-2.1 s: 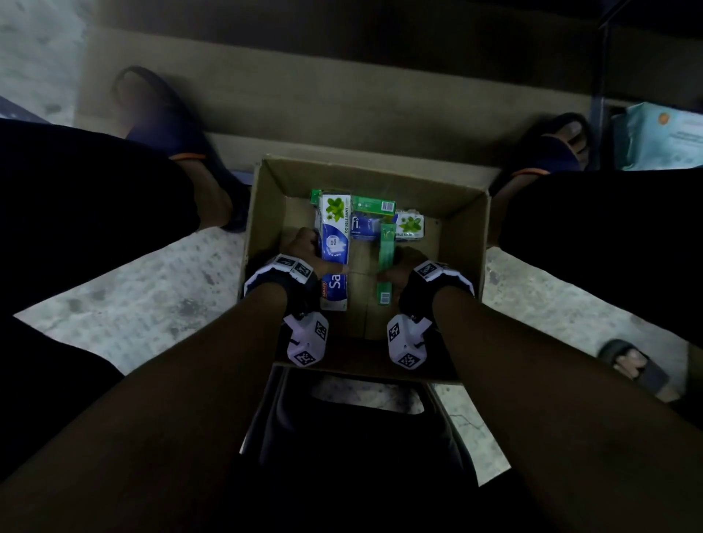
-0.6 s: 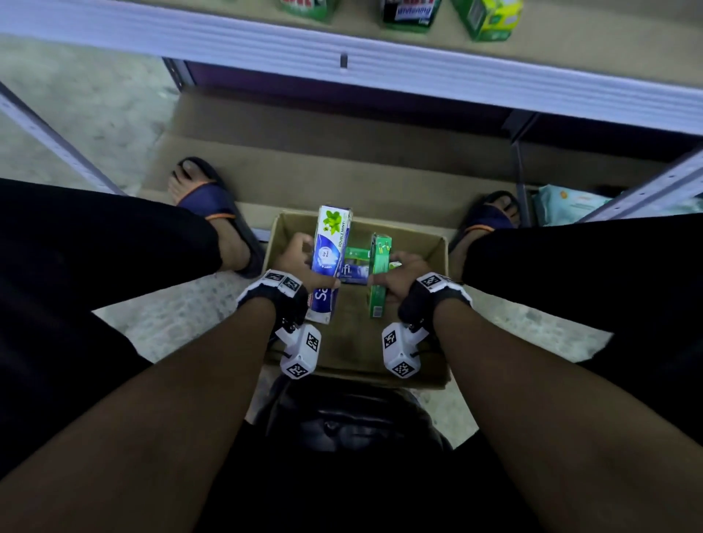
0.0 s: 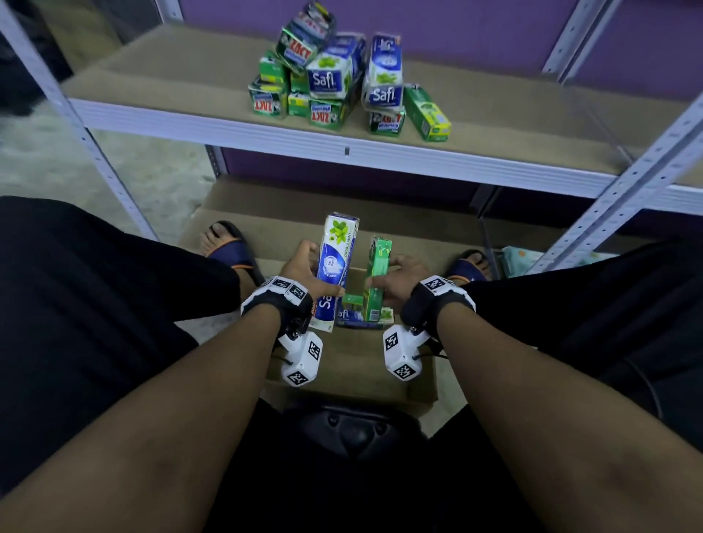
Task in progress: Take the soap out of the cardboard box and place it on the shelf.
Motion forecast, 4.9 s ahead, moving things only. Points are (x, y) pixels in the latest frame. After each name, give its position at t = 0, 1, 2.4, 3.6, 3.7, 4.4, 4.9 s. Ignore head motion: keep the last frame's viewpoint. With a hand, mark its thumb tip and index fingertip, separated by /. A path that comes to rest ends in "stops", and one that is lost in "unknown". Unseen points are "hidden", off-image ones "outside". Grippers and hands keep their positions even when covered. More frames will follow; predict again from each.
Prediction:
blue and white Safi toothpaste box: (333, 270) (351, 19) (373, 59) (371, 52) stops
slim green Darlie toothpaste box: (377, 279) (443, 59) (428, 92) stops
left hand: (344, 293)/(320, 256) (371, 8)/outside (386, 49)/(380, 39) (343, 250)/(343, 253) (339, 267)/(338, 270) (336, 311)/(336, 293) (331, 315)/(339, 290)
right hand: (364, 285)/(375, 268) (424, 56)/(442, 66) (441, 74)/(447, 83) (398, 255)/(396, 264) (391, 269)/(389, 276) (378, 324)/(386, 308) (377, 328)/(385, 308)

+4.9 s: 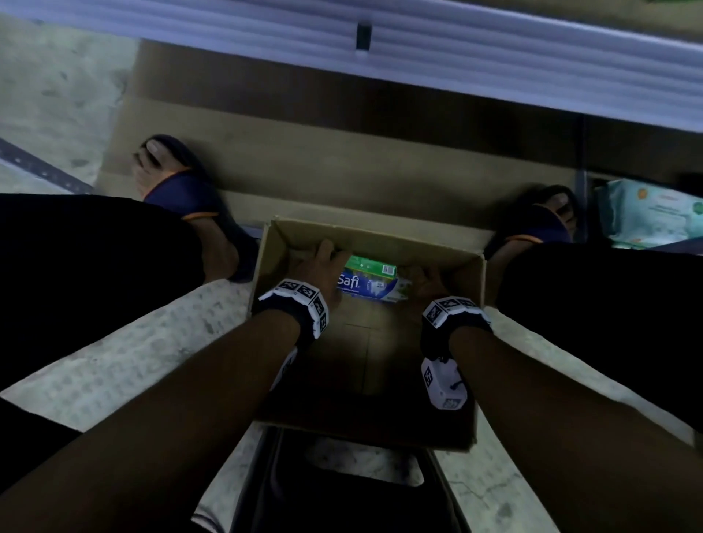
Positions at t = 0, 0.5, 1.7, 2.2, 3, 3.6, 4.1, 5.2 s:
slim green Darlie toothpaste box: (366, 267) (363, 299) (332, 305) (328, 305) (328, 295) (325, 280) (279, 244) hidden
blue and white Safi toothpaste box: (369, 287) (371, 314) (377, 323) (372, 320) (385, 307) (396, 288) (422, 279) hidden
left hand: (336, 289)/(347, 249) (332, 298)/(348, 268) (329, 321)/(311, 312) (330, 322)/(311, 318) (324, 324)/(311, 317) (317, 303)/(300, 267) (285, 259)/(246, 205) outside
right hand: (399, 299)/(411, 265) (379, 331)/(401, 288) (384, 357)/(392, 349) (362, 331)/(385, 306) (368, 311)/(401, 286) (378, 290)/(417, 253) (381, 257)/(465, 184) unknown

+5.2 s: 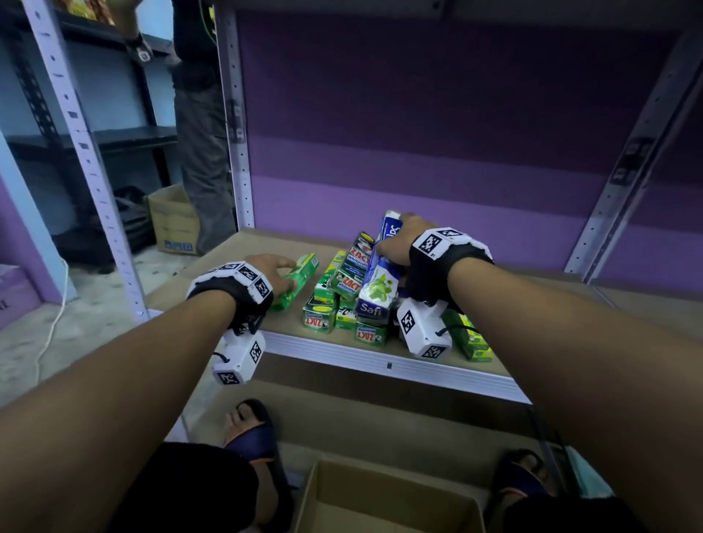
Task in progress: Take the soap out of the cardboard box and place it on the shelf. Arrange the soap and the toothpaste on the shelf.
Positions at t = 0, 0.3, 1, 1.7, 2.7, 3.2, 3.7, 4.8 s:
blue and white Safi toothpaste box: (414, 289) (414, 289) (414, 289) (414, 289) (414, 289) (414, 289) (414, 289) (429, 279)
slim green Darlie toothpaste box: (297, 280) (301, 291) hidden hidden (320, 289) stops
blue and white Safi toothpaste box: (382, 267) (383, 274) (385, 275) (384, 272) (360, 278) (347, 282) stops
dark green Zact toothpaste box: (354, 265) (354, 265) (354, 265) (353, 264) (472, 208) (508, 240) (520, 301) hidden
left hand: (295, 282)/(296, 261) (306, 284)/(307, 275) (337, 250)/(327, 257) (353, 261)/(349, 261) (460, 219)/(458, 202) (497, 254)/(496, 233) (484, 269)/(488, 273) (438, 262)/(430, 255)
right hand: (378, 246)/(395, 231) (375, 254)/(393, 254) (381, 236)/(396, 249) (396, 245)/(403, 254) (511, 204)/(511, 205) (522, 238)/(526, 238) (533, 297)/(523, 286) (479, 301)/(478, 301)

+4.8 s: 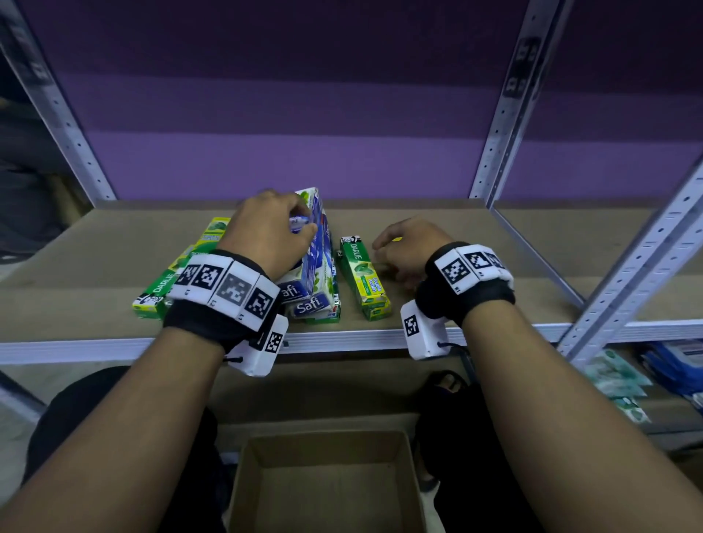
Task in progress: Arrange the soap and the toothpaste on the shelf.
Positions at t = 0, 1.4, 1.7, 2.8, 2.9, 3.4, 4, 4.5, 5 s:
blue and white Safi toothpaste box: (308, 244) (250, 193) (173, 199) (111, 264) (107, 263) (67, 290) stops
slim green Darlie toothpaste box: (362, 273) (349, 229) (293, 218) (191, 236) (189, 237) (187, 241) hidden hidden hidden
blue and white Safi toothpaste box: (211, 264) (211, 264) (211, 264) (211, 264) (211, 264) (211, 264) (227, 234) (233, 226) (194, 217)
blue and white Safi toothpaste box: (316, 291) (316, 291) (316, 291) (316, 291) (316, 291) (316, 291) (316, 291) (309, 264) (304, 248)
left hand: (316, 221)/(307, 213) (257, 179)/(255, 167) (191, 183)/(191, 170) (168, 246)/(168, 242) (164, 247)/(166, 243) (155, 241)/(160, 246) (246, 234)/(227, 219) (239, 243)/(233, 209) (194, 202)/(191, 173)
right hand: (374, 255)/(374, 255) (345, 213)/(344, 204) (291, 201)/(290, 191) (190, 209)/(194, 210) (193, 212)/(197, 209) (203, 212)/(216, 213) (293, 235)/(299, 226) (284, 262)/(301, 222) (285, 229)/(287, 208)

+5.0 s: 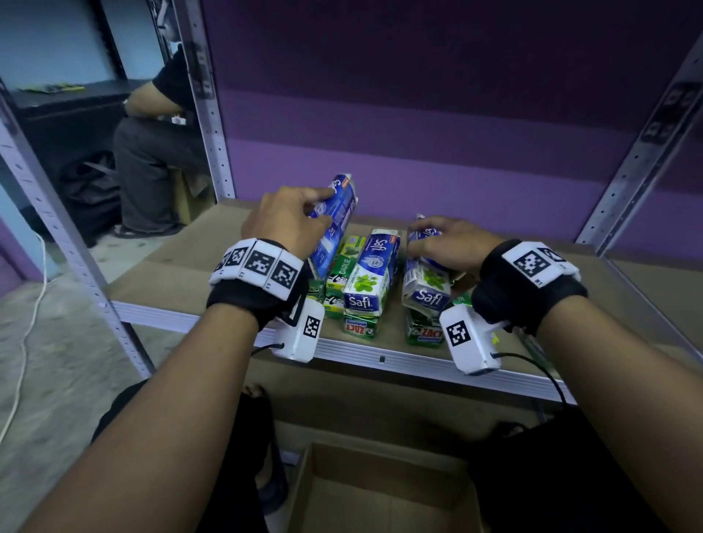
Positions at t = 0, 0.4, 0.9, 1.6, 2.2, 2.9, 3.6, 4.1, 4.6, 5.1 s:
blue and white Safi toothpaste box: (332, 225) (246, 218) (233, 262) (238, 294) hidden hidden (216, 291) stops
blue and white Safi toothpaste box: (425, 269) (359, 230) (259, 232) (255, 245) (257, 247) stops
blue and white Safi toothpaste box: (372, 271) (372, 271) (372, 271) (372, 271) (372, 271) (372, 271) (374, 270) (331, 224) (302, 224) (315, 216)
left hand: (329, 212)/(330, 186) (243, 212)/(240, 182) (233, 253)/(233, 233) (244, 240)/(254, 242) (329, 228)/(325, 229) (370, 257)/(363, 255) (383, 275)/(372, 246) (329, 222)/(324, 201) (290, 227)/(293, 213) (332, 221)/(332, 213)
right hand: (404, 248)/(405, 228) (346, 206)/(345, 189) (250, 205)/(268, 210) (282, 225)/(293, 224) (412, 245)/(417, 240) (404, 286)/(415, 266) (403, 286)/(420, 270) (391, 262)/(397, 238) (365, 260)/(367, 248) (409, 275)/(409, 263)

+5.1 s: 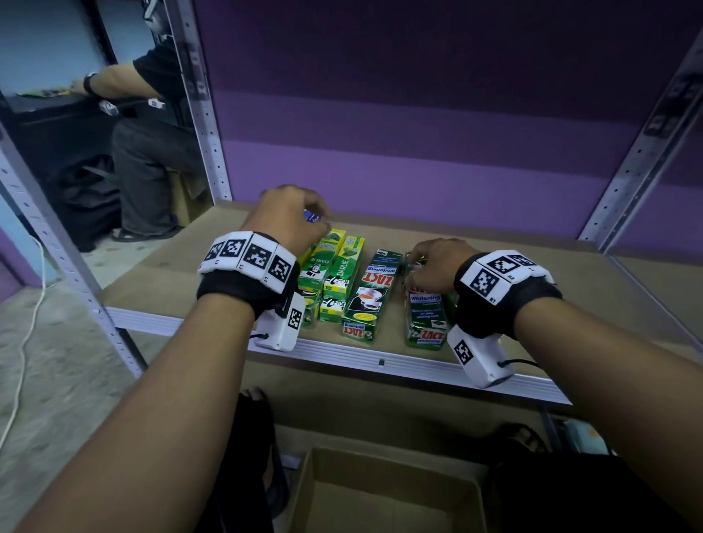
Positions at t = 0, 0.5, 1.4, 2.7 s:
blue and white Safi toothpaste box: (311, 217) (279, 234) stops
dark green Zact toothpaste box: (424, 306) (426, 303) (555, 248) (612, 267)
slim green Darlie toothpaste box: hidden hidden (470, 318) (410, 321)
left hand: (328, 222)/(328, 214) (376, 254)/(376, 250) (466, 297)/(460, 282) (473, 302)/(478, 271)
right hand: (408, 276)/(408, 264) (394, 292)/(406, 276) (528, 249)/(531, 215) (571, 267)/(579, 236)

